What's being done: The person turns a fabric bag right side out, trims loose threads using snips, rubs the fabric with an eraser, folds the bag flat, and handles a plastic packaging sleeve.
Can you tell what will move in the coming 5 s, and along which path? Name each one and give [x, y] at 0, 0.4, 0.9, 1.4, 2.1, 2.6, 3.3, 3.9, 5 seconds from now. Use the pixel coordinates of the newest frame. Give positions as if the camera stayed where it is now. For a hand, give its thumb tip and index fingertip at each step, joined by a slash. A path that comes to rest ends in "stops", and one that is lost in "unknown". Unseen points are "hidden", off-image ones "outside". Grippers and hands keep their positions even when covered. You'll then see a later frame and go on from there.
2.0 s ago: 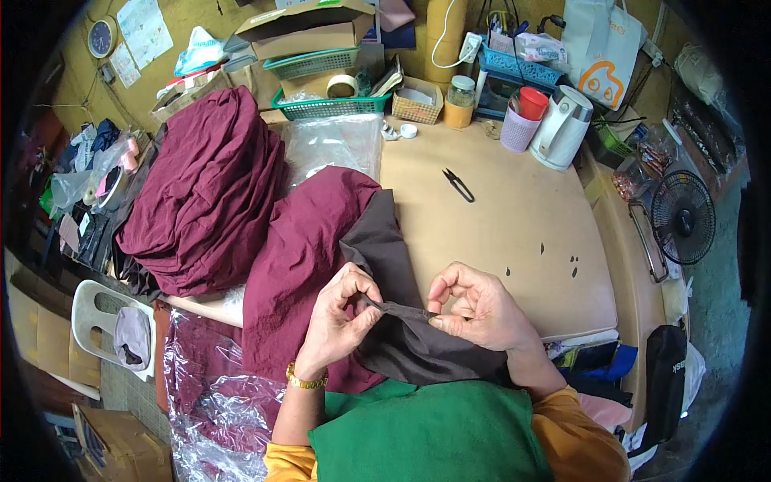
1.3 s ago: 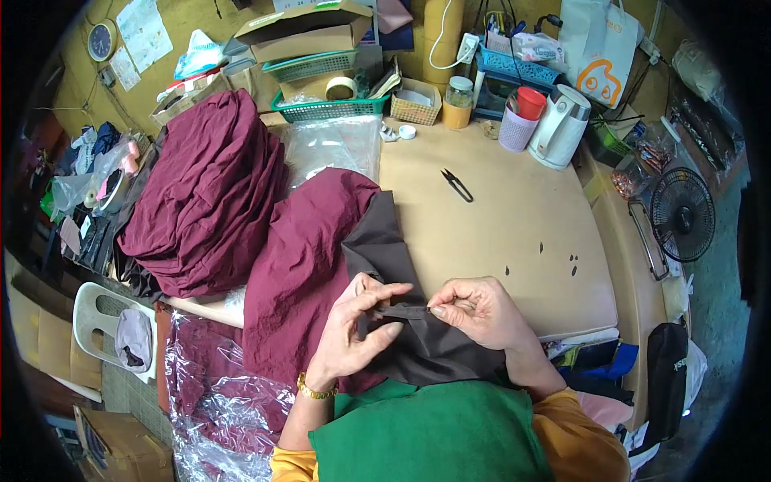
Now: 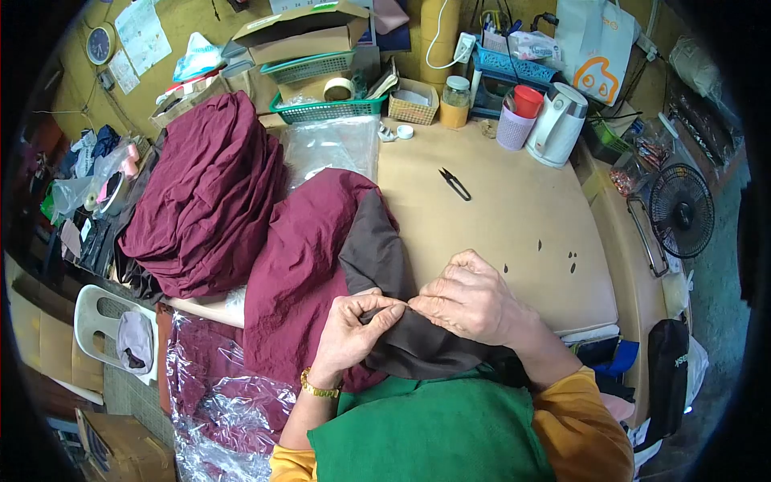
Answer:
maroon fabric bag with dark lining: [342, 277] [341, 278] [340, 277] [384, 273] [398, 268] [354, 228] [338, 298] [357, 292] [346, 260]
left hand: [402, 311]/[403, 307] [400, 309]/[405, 311] [398, 310]/[402, 311] [390, 313]/[372, 262] [399, 295]/[375, 289] [312, 250]/[331, 241] [306, 297]/[318, 283] [331, 279]/[337, 266] [433, 298]/[436, 278]
right hand: [428, 312]/[421, 301] [427, 308]/[424, 299] [428, 307]/[418, 300] [497, 242]/[501, 244] [512, 252]/[524, 258] [514, 194]/[482, 176] [392, 335]/[387, 316] [381, 314]/[372, 313] [368, 315]/[355, 301]

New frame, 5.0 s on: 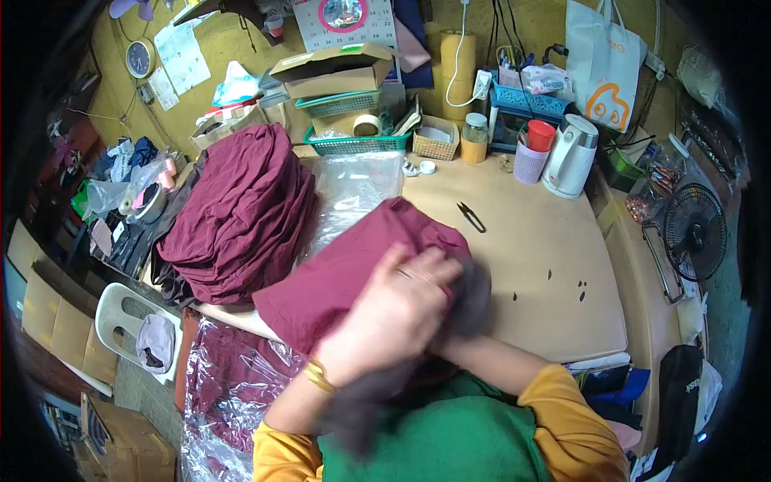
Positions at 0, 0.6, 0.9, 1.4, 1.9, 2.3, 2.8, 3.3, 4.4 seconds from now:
maroon fabric bag with dark lining: [361, 277] [394, 218] [396, 248] [409, 286] [405, 278] [404, 284] [412, 285] [412, 286] [429, 269]
left hand: [432, 312]/[435, 295] [356, 280]/[348, 262] [371, 292]/[357, 287] [415, 339]/[420, 325] [408, 333]/[412, 317] [417, 323]/[417, 309] [420, 337]/[423, 323] [421, 306]/[419, 287] [368, 358]/[382, 329]
right hand: [380, 328]/[368, 314] [419, 226]/[424, 199] [420, 237]/[426, 208] [419, 317]/[420, 300] [424, 333]/[417, 314] [421, 357]/[423, 345] [421, 358]/[423, 341] [416, 360]/[419, 347] [522, 307]/[497, 295]

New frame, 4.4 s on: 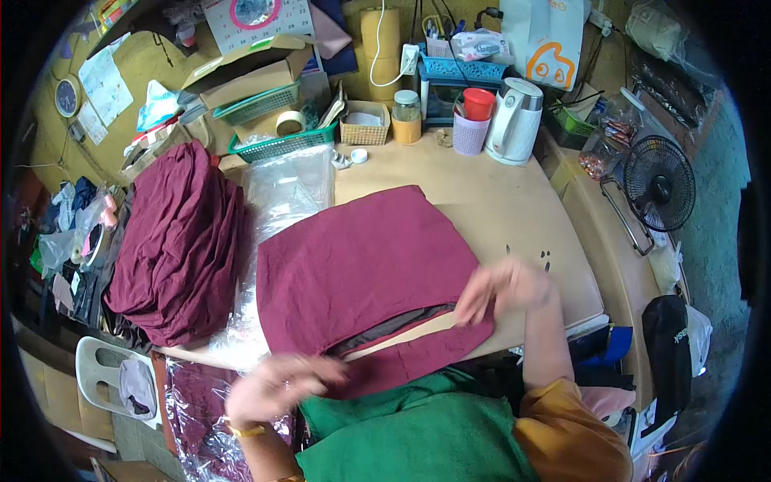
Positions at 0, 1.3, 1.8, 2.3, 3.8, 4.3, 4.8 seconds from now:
maroon fabric bag with dark lining: [367, 277] [352, 259] [366, 270] [354, 262] [364, 277] [375, 268] [368, 250]
left hand: [321, 388]/[329, 353] [310, 348]/[300, 337] [355, 369]/[345, 362] [431, 315]/[428, 289] [458, 311]/[439, 323] [342, 350]/[316, 316] [353, 343]/[338, 349]
right hand: [480, 303]/[451, 292] [405, 268]/[416, 254] [397, 253]/[384, 238] [449, 254]/[455, 257] [421, 233]/[430, 250] [443, 261]/[444, 257] [362, 343]/[360, 310]

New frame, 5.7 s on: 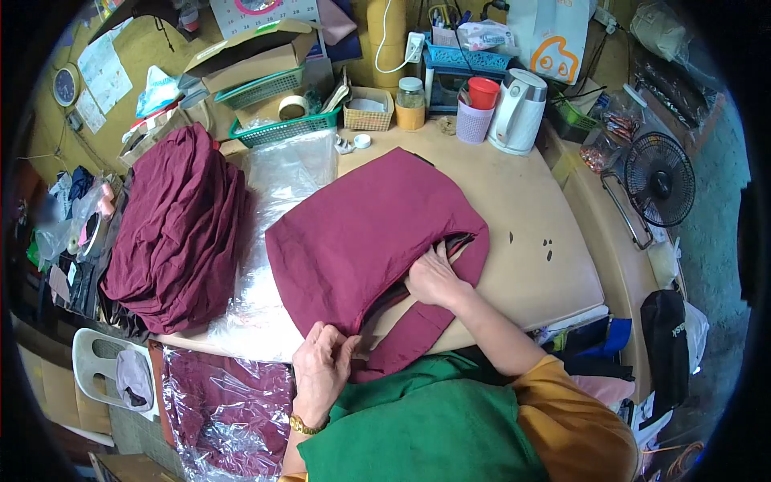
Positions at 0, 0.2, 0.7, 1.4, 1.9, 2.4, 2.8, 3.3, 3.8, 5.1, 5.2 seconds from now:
maroon fabric bag with dark lining: [371, 241] [366, 241] [355, 228] [358, 225] [359, 245] [363, 247] [371, 248] [376, 241] [360, 243] [339, 235] [341, 236]
left hand: [351, 339]/[338, 347] [371, 341]/[368, 324] [376, 270]/[368, 259] [353, 251]/[341, 247] [390, 283]/[377, 269] [398, 292]/[389, 285] [393, 356]/[390, 335] [361, 346]/[353, 349] [371, 357]/[349, 339] [354, 328]/[335, 307] [404, 323]/[389, 293]
right hand: [405, 271]/[404, 254] [405, 279]/[400, 265] [405, 292]/[403, 267] [410, 302]/[396, 280] [413, 317]/[392, 302] [417, 322]/[412, 284] [437, 272]/[435, 251] [371, 355]/[375, 337] [370, 340]/[375, 334] [460, 205]/[463, 209] [436, 198]/[437, 207]

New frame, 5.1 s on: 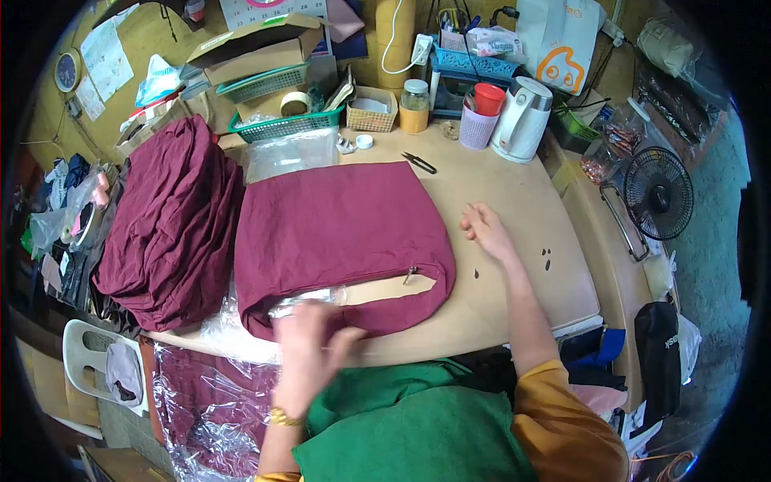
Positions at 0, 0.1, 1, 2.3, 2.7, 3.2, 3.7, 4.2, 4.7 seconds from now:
maroon fabric bag with dark lining: [341, 239] [342, 239] [342, 239] [344, 239] [348, 233] [357, 229] stops
left hand: [353, 333]/[335, 312] [403, 329]/[390, 299] [414, 292]/[396, 288] [416, 307]/[397, 302] [408, 306]/[388, 304] [412, 328]/[385, 322] [405, 314]/[384, 321] [408, 305]/[384, 315] [401, 290]/[381, 311]
right hand: [462, 211]/[465, 215] [438, 203]/[439, 212] [419, 206]/[425, 228] [417, 249]/[411, 240] [414, 262]/[403, 274] [429, 245]/[408, 250] [444, 244]/[430, 240] [429, 272]/[418, 267] [417, 287]/[410, 290]

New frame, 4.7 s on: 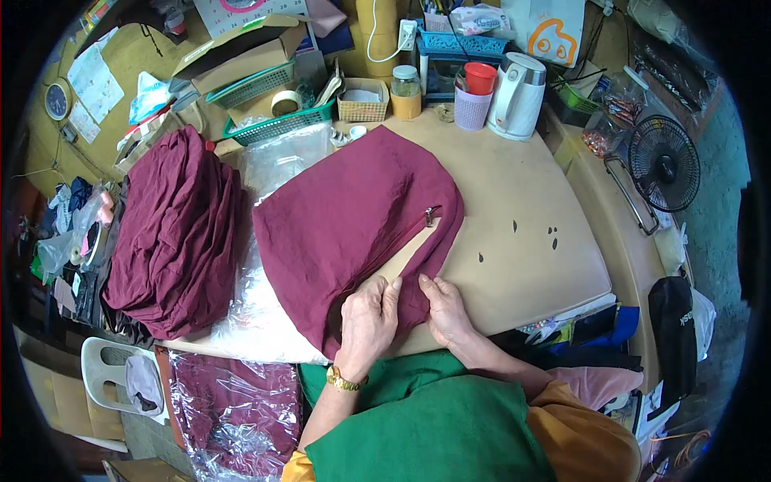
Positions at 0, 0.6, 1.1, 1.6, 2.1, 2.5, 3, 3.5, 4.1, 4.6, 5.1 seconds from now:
maroon fabric bag with dark lining: [355, 224] [349, 222] [352, 221] [338, 219] [341, 222] [333, 235] [353, 257] [359, 258] [357, 255] [355, 254] [362, 250]
left hand: [400, 280]/[382, 302] [395, 283]/[377, 290] [356, 318]/[367, 305] [289, 298]/[318, 274] [341, 304]/[359, 295] [314, 319]/[330, 306] [280, 350]/[314, 346] [338, 321]/[333, 315] [330, 310]/[331, 309] [324, 306]/[330, 311] [323, 293]/[330, 296]
right hand: [420, 275]/[414, 279] [422, 324]/[427, 300] [422, 240]/[425, 240] [383, 290]/[394, 278] [325, 289]/[336, 279] [345, 253]/[341, 221] [410, 292]/[391, 245] [381, 304]/[374, 288] [352, 298]/[351, 298] [347, 278]/[351, 277] [420, 149]/[425, 145]

